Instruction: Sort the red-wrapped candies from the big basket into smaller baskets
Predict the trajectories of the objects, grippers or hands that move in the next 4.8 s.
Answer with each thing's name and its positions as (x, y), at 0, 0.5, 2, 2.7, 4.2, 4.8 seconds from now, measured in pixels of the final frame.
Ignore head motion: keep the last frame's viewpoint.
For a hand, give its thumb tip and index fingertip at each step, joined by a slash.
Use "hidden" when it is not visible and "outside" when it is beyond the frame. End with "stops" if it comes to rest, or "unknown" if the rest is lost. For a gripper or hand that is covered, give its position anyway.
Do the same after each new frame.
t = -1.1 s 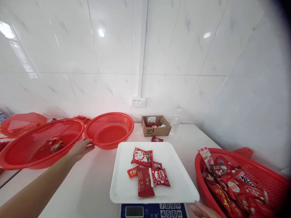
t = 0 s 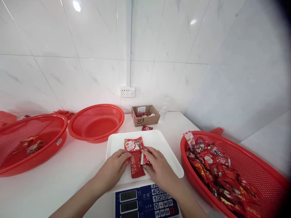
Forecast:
red and white cartoon candy packet: (134, 145) (135, 145) (102, 126) stops
large dark red candy packet with gold lettering: (137, 165) (137, 165) (138, 170) (105, 136) hidden hidden
red candy packet with white floral print: (145, 159) (146, 160) (147, 161) (147, 161) (149, 154) (142, 161)
left hand: (125, 161)/(133, 158) (128, 144)/(132, 138) (139, 177)/(145, 164) (106, 126)/(108, 131) (142, 155)/(140, 157) (137, 158)/(138, 145)
right hand: (147, 164)/(141, 151) (146, 164)/(141, 150) (146, 165)/(141, 152) (144, 165)/(142, 153) (144, 154)/(144, 146) (138, 166)/(136, 146)

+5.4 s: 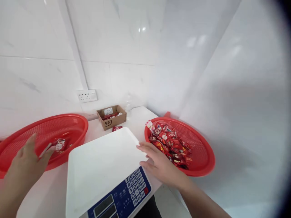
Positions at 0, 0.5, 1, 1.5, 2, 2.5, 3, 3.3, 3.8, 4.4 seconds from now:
red candy packet with yellow print: hidden hidden (161, 130) (98, 177) (92, 183) (102, 169) (106, 165) (104, 163) (100, 162) (100, 162)
dark red candy packet with checkered ends: hidden hidden (168, 142) (122, 153) (118, 159) (116, 167) (117, 169) (113, 166) stops
small orange-red candy packet: hidden hidden hidden (122, 143) (119, 148) (124, 143) (120, 151) (116, 151) stops
right hand: (143, 160)/(137, 146) (168, 153)/(158, 143) (164, 132)/(162, 131) (115, 149)/(112, 143) (116, 151)/(109, 147) (123, 142)/(118, 140) (120, 169)/(112, 162) (116, 170)/(107, 160) (172, 155)/(165, 141) (176, 151)/(169, 150)

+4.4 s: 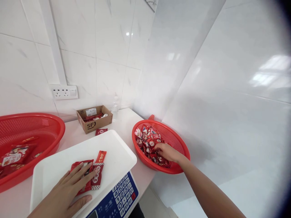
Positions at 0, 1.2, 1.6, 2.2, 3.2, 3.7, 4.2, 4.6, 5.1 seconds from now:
small red and black candy: hidden hidden (106, 144) (93, 149) (93, 149) (93, 149) (92, 149) (87, 153) (87, 153)
dark red candy packet with white picture: hidden (129, 150) (109, 168) (109, 168) (107, 170) (102, 177) stops
small red candy with dark label: hidden hidden hidden hidden hidden (110, 170) (105, 163) (101, 158) (104, 162)
left hand: (88, 193)/(96, 172) (87, 192)/(95, 168) (97, 199)/(102, 169) (97, 209)/(102, 175) (88, 199)/(94, 168) (99, 210)/(104, 176) (91, 201)/(94, 170) (89, 194)/(91, 167) (85, 187)/(85, 161)
right hand: (161, 152)/(154, 152) (124, 150)/(122, 143) (102, 149)/(100, 141) (106, 166)/(100, 154) (109, 173)/(101, 164) (114, 168)/(107, 158) (97, 155)/(92, 147) (102, 162)/(98, 151) (112, 165)/(105, 156)

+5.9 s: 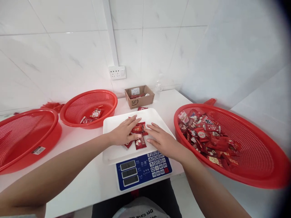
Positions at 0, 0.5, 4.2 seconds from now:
left hand: (140, 134)/(139, 118) (139, 133)/(137, 122) (109, 129)/(108, 118)
right hand: (148, 139)/(144, 129) (167, 144)/(163, 133) (172, 144)/(168, 136)

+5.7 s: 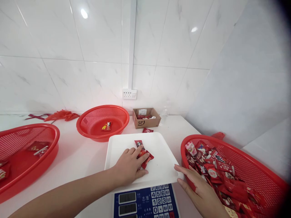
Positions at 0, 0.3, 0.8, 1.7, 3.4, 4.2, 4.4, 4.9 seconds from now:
dark red candy packet with white picture: hidden hidden (124, 123) (116, 122) stops
red candy packet with pale lettering: hidden hidden hidden hidden hidden (155, 131) (134, 142) (128, 141)
red candy packet with dark picture: hidden hidden hidden hidden hidden (161, 151) (141, 157) (132, 170)
left hand: (148, 173)/(150, 156) (144, 168)/(148, 161) (127, 126)/(128, 123) (144, 147)/(140, 145) (131, 153)/(133, 144) (130, 154)/(133, 140) (131, 158)/(132, 137) (131, 166)/(135, 146)
right hand: (179, 178)/(174, 168) (178, 178)/(174, 168) (178, 178)/(174, 168) (177, 179)/(173, 168) (199, 175)/(197, 164) (165, 139)/(162, 136) (143, 142)/(142, 138) (142, 144)/(141, 141)

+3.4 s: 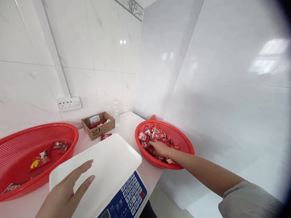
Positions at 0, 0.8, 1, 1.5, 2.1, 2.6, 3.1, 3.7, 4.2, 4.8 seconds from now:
red candy packet with pale lettering: hidden (109, 137) (89, 161) (81, 164) stops
red candy packet with dark picture: hidden (119, 152) (101, 172) (96, 194) (94, 188) (94, 187) (95, 188) (95, 188) (95, 188) (96, 192)
red candy packet with white edge and round logo: hidden hidden hidden (91, 192) (91, 192) (100, 181) (97, 174) (97, 174) (97, 174) hidden
small red candy with white label: hidden hidden hidden (103, 152) (104, 152) (104, 152) (99, 158) (98, 160) stops
long red and gold candy: hidden hidden hidden (113, 166) (125, 160) (125, 160) (125, 160) (125, 160) (119, 171) hidden
small dark red candy packet: hidden hidden hidden hidden (115, 148) (111, 149) (107, 151) (116, 158) (109, 160) (104, 175)
left hand: (89, 175)/(90, 163) (86, 178)/(87, 159) (90, 181)/(85, 156) (94, 189)/(94, 164) (92, 183)/(93, 165) stops
right hand: (151, 152)/(148, 145) (120, 140)/(117, 138) (101, 154)/(98, 151) (99, 157)/(97, 155) (112, 152)/(108, 150) (114, 172)/(102, 167) (105, 157)/(100, 152) (115, 165)/(110, 152) (105, 166)/(103, 160) (107, 172)/(98, 174)

